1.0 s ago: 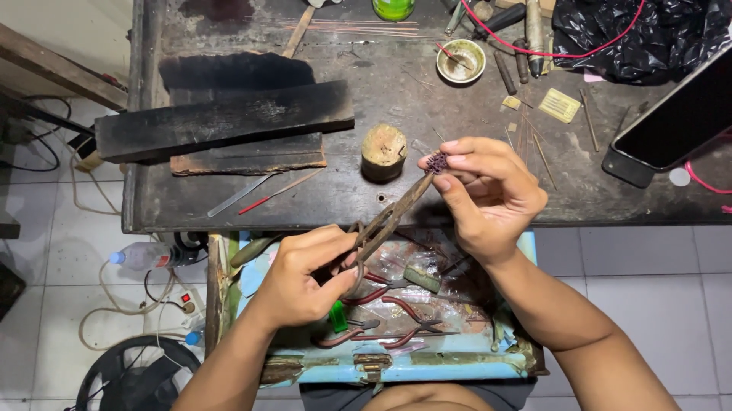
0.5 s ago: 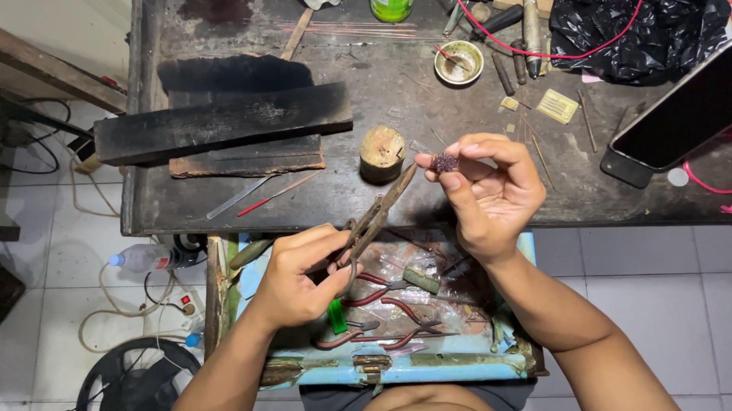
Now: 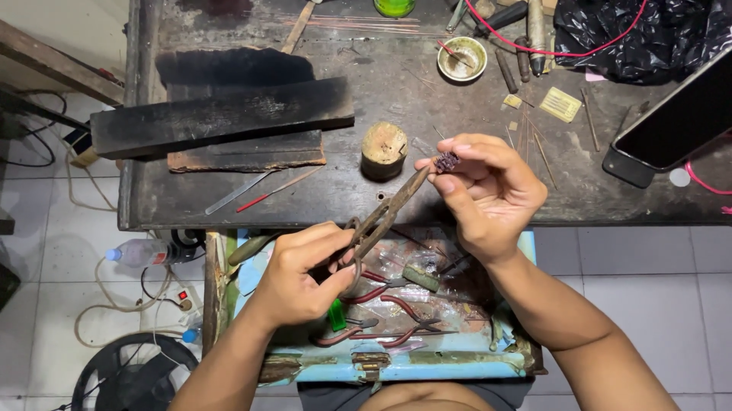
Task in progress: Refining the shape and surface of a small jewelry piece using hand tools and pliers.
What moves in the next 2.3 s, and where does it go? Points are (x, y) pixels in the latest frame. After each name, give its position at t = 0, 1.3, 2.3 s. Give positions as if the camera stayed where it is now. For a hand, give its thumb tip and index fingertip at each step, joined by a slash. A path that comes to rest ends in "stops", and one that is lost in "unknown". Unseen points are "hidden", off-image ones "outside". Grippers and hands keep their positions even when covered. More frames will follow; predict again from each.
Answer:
right hand: (442, 174)/(460, 152) (433, 178)/(440, 153) (431, 178)/(442, 156)

